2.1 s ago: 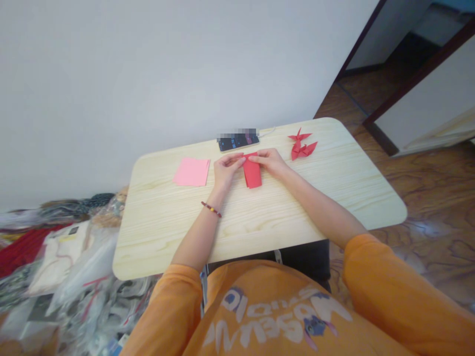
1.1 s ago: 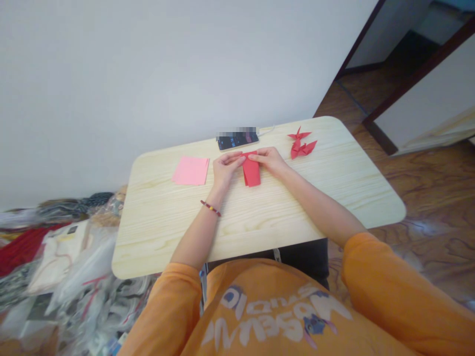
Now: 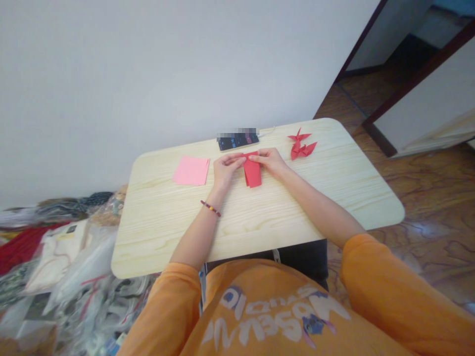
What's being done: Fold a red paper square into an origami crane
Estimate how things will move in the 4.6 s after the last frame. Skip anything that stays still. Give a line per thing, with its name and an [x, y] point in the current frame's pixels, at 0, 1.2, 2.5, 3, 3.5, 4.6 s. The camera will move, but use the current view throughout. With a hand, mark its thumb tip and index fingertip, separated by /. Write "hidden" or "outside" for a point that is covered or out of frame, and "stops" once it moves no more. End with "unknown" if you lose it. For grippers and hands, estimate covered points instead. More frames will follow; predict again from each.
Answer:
red origami paper: [252, 169] [246, 161] [244, 158] [245, 157] [245, 157] [243, 152]
left hand: [247, 158]/[242, 155] [237, 151]/[230, 155] [240, 155]/[237, 151] [243, 158]/[238, 150] [243, 157]/[238, 150] [243, 158]/[237, 146]
right hand: [248, 158]/[248, 158] [243, 166]/[248, 165] [243, 168]/[244, 166] [244, 167]/[246, 167] stops

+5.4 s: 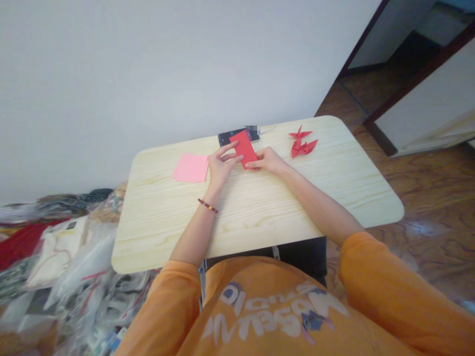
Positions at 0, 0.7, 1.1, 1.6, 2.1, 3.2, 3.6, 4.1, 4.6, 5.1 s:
red origami paper: [243, 149] [247, 155] [245, 155] [243, 152] [240, 150] [244, 155] [248, 158] [248, 161] [250, 164] [244, 150]
left hand: [243, 157]/[237, 143] [246, 161]/[241, 146] [245, 161]/[239, 146] [242, 158]/[235, 145] [239, 155]/[231, 143] [250, 157]/[232, 146] [253, 162]/[237, 147] [253, 164]/[238, 149] [255, 169]/[243, 152] [244, 156]/[231, 147]
right hand: [243, 167]/[249, 167] [248, 152]/[250, 156] [246, 151]/[255, 160] [247, 150]/[260, 162] [247, 150]/[255, 161] [248, 152]/[250, 153] [253, 144]/[255, 146] [250, 152]/[252, 152] [255, 145]/[259, 146] [247, 159]/[251, 159]

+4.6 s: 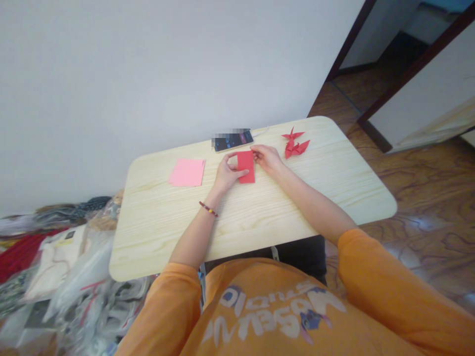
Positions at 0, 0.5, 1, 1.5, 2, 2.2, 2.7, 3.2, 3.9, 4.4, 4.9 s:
red origami paper: [246, 166] [239, 153] [238, 151] [232, 148] [242, 146] [247, 141] [242, 150] [238, 152] [237, 155] [245, 154] [246, 154]
left hand: [250, 171]/[238, 155] [239, 159]/[226, 150] [240, 159]/[225, 153] [235, 157]/[224, 153] [232, 159]/[222, 150] [224, 157]/[216, 151] [227, 150]/[230, 152] [235, 158]/[227, 150] [235, 158]/[221, 151] [242, 161]/[234, 152] [242, 159]/[233, 154]
right hand: [250, 148]/[253, 149] [242, 161]/[246, 162] [244, 158]/[248, 160] [243, 152]/[245, 153] [246, 151]/[250, 153] [250, 147]/[254, 149] [246, 154]/[249, 156] [248, 150]/[246, 147] [243, 165]/[241, 161] [242, 159]/[244, 155] [242, 159]/[246, 151]

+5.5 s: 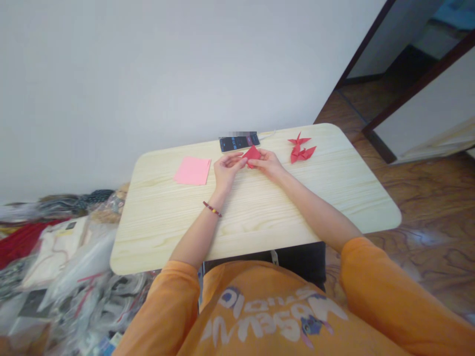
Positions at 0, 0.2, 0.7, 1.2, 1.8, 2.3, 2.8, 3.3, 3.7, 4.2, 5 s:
red origami paper: [252, 156] [253, 156] [254, 156] [254, 156] [247, 152] [240, 150] [239, 150] [242, 151] [245, 151] stops
left hand: [248, 159]/[242, 154] [248, 159]/[243, 155] [248, 159]/[244, 156] [248, 159]/[243, 156] [241, 155]/[232, 149] [236, 153]/[230, 152] [241, 158]/[235, 156] [245, 158]/[238, 155] [245, 157]/[235, 152] [242, 155]/[226, 146] [245, 156]/[230, 149]

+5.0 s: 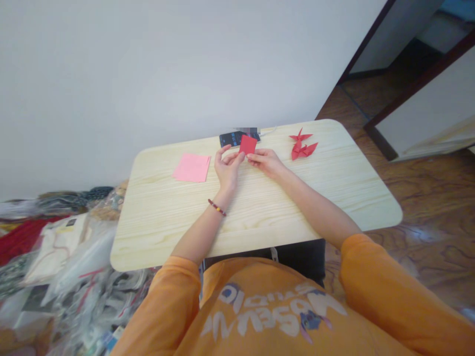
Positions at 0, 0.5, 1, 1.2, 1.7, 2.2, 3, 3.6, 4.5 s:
right hand: [246, 156]/[248, 157] [246, 156]/[248, 157] [244, 156]/[247, 157] [244, 155]/[249, 157] [247, 154]/[250, 155] [247, 156]/[251, 159] [253, 145]/[254, 150] [246, 157]/[250, 160] [252, 152]/[255, 153]

